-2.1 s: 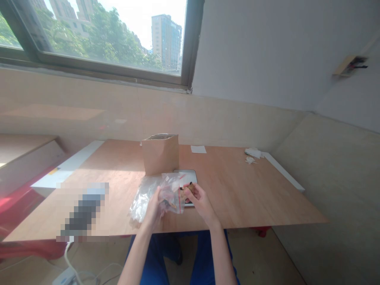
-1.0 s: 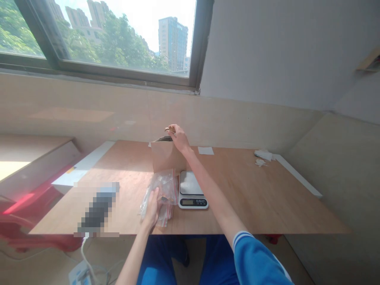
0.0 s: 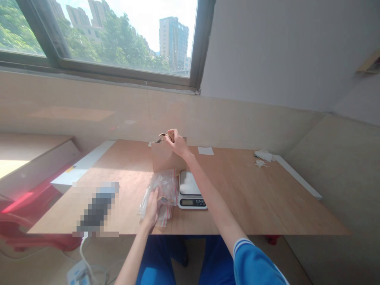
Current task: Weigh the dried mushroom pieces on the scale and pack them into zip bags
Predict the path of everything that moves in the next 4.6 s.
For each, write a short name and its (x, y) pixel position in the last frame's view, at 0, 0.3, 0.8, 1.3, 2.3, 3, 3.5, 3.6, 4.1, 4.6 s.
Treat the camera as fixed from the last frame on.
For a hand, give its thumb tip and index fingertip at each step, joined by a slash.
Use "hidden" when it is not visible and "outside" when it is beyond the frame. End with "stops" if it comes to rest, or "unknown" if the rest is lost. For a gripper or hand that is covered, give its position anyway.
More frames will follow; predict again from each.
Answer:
dark dried mushroom piece: hidden hidden hidden hidden hidden (169, 194) (181, 169) (181, 157) (170, 135) (171, 135)
right hand: (166, 137)/(168, 134) (168, 136)/(168, 134) (168, 137)/(166, 139) (167, 140)/(166, 146) (172, 191)/(168, 191) (168, 199)/(166, 201) (183, 167)/(181, 167) (184, 154)/(182, 154) (174, 132)/(171, 132) (175, 132)/(171, 132)

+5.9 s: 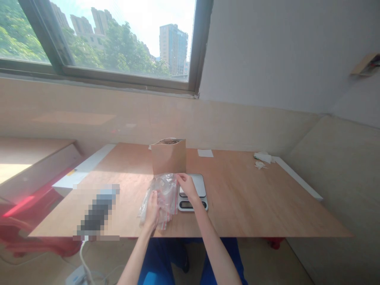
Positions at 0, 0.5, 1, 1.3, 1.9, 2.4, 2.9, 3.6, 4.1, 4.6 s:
clear zip bag with red seal: (167, 193) (192, 199) (184, 206) (182, 210) (168, 199) (161, 202) stops
left hand: (158, 191)/(161, 190) (167, 193)/(168, 194) (177, 184)/(178, 187) (178, 185)/(177, 192) (160, 180)/(159, 183) (152, 179)/(148, 178) (172, 190)/(172, 184) (171, 191)/(171, 184) (171, 191)/(170, 185) (174, 177)/(175, 180)
right hand: (176, 174)/(175, 175) (209, 180)/(205, 181) (198, 181)/(193, 182) (199, 181)/(195, 183) (176, 206)/(178, 207) (188, 198)/(184, 199) (204, 208)/(196, 205) (204, 207)/(196, 206) (227, 200)/(221, 195) (235, 200)/(232, 194)

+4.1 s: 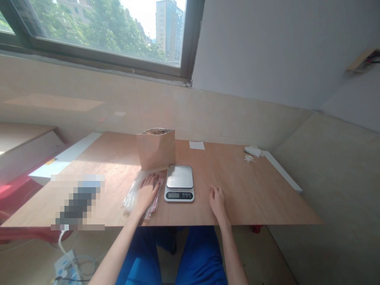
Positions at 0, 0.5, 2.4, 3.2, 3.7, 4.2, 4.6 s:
brown kraft paper pouch: (157, 150) (157, 150) (157, 150) (157, 150) (157, 150) (157, 152) (162, 167)
left hand: (158, 182)/(159, 176) (162, 169)/(163, 172) (163, 143)/(161, 143) (180, 168)/(180, 168) (176, 154)/(176, 152) (149, 136)/(148, 141) (154, 163)/(153, 163)
right hand: (214, 192)/(209, 186) (221, 192)/(220, 186) (221, 192)/(219, 187) (221, 192)/(219, 187) (221, 192)/(219, 186) (213, 192)/(207, 186) (166, 193)/(159, 180)

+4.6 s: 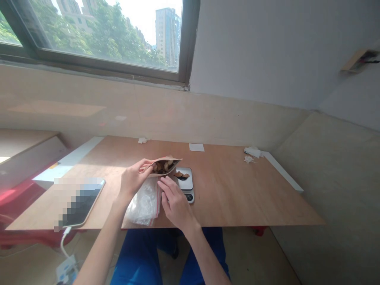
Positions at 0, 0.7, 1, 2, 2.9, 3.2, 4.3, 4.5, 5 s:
brown kraft paper pouch: (161, 169) (160, 166) (160, 166) (157, 169) (158, 168) (158, 168) (162, 163) (156, 157) (152, 150)
pale dried mushroom piece: hidden hidden hidden (187, 176) hidden hidden (176, 182) stops
tan dried mushroom piece: hidden hidden hidden hidden hidden hidden (188, 168) (193, 179) (186, 182)
left hand: (153, 165)/(153, 165) (155, 171)/(154, 170) (155, 171)/(155, 171) (152, 170)/(152, 169) (155, 172)/(156, 170) (158, 171)/(159, 170) (158, 156)/(157, 156) (151, 142)/(149, 143) (147, 147)/(136, 138)
right hand: (166, 194)/(158, 181) (155, 175)/(153, 172) (158, 177)/(151, 175) (188, 179)/(189, 175) (174, 175)/(166, 180) (170, 177)/(166, 182) (192, 172)/(192, 168) (196, 180)/(196, 179) (189, 179)/(190, 179)

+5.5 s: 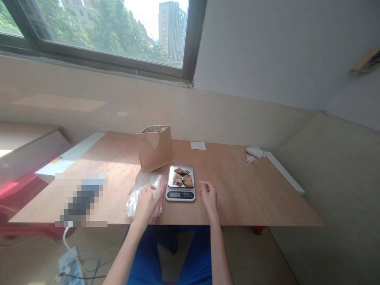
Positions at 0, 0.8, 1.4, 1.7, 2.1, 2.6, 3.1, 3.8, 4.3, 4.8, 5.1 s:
clear zip bag with red seal: (148, 195) (151, 186) (157, 176) (164, 173) (162, 175) (163, 176) (163, 177) (166, 178) (159, 177) (161, 178) (164, 177)
pale dried mushroom piece: (178, 180) (178, 180) (178, 180) (178, 180) (178, 180) (178, 180) (178, 180) (178, 180) (178, 180) (180, 181) (173, 172)
tan dried mushroom piece: (188, 181) (188, 181) (188, 181) (188, 181) (188, 181) (187, 182) (191, 178) (172, 182) (158, 178) (161, 181) (166, 182)
left hand: (159, 190)/(155, 190) (160, 183)/(159, 187) (163, 180)/(160, 185) (153, 171)/(149, 176) (161, 169)/(158, 173) (162, 170)/(161, 177) (162, 171)/(162, 177) (163, 171)/(165, 173) (151, 168)/(159, 166) (155, 168)/(160, 167) (162, 172)/(165, 177)
right hand: (202, 182)/(199, 183) (160, 181)/(160, 183) (167, 178)/(169, 182) (185, 174)/(185, 179) (188, 187)/(186, 177) (189, 188)/(186, 178) (195, 180)/(194, 175) (178, 178)/(176, 174) (185, 178)/(179, 173) (180, 181)/(178, 179) (176, 171)/(176, 169)

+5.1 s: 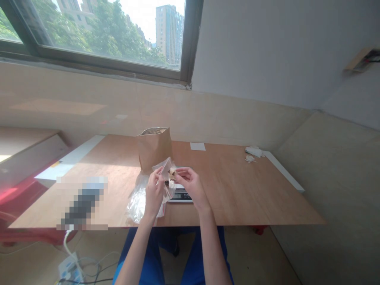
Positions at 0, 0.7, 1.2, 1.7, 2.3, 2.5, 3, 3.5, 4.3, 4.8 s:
clear zip bag with red seal: (164, 179) (164, 182) (165, 183) (168, 182) (167, 185) (167, 180) (171, 180) (180, 185) (185, 188) (186, 189)
brown and black dried mushroom pieces: (182, 173) (181, 172) (185, 166) (173, 174) (164, 178) (161, 175) (163, 180) (165, 185) (169, 190) (170, 189)
pale dried mushroom piece: (173, 173) (163, 180) (166, 181) (167, 183) (168, 186) (166, 183) (171, 186) (176, 190) (180, 192) (182, 192)
tan dried mushroom piece: (166, 184) (165, 189) (167, 189) (169, 190) (170, 192) (173, 191) (180, 190) (187, 189) (194, 191) (195, 192)
left hand: (163, 174)/(165, 179) (154, 175)/(159, 180) (156, 175)/(162, 176) (169, 181)/(171, 176) (158, 178)/(162, 177) (156, 175)/(158, 171) (153, 177)/(163, 172) (161, 172)/(163, 171) (164, 175)/(165, 175) (165, 175)/(165, 176)
right hand: (176, 173)/(176, 170) (185, 172)/(181, 168) (186, 168)/(185, 165) (176, 173)/(176, 171) (179, 172)/(174, 169) (171, 185)/(176, 172) (173, 182)/(167, 172) (197, 176)/(186, 178) (213, 177)/(200, 179) (214, 179)/(205, 182)

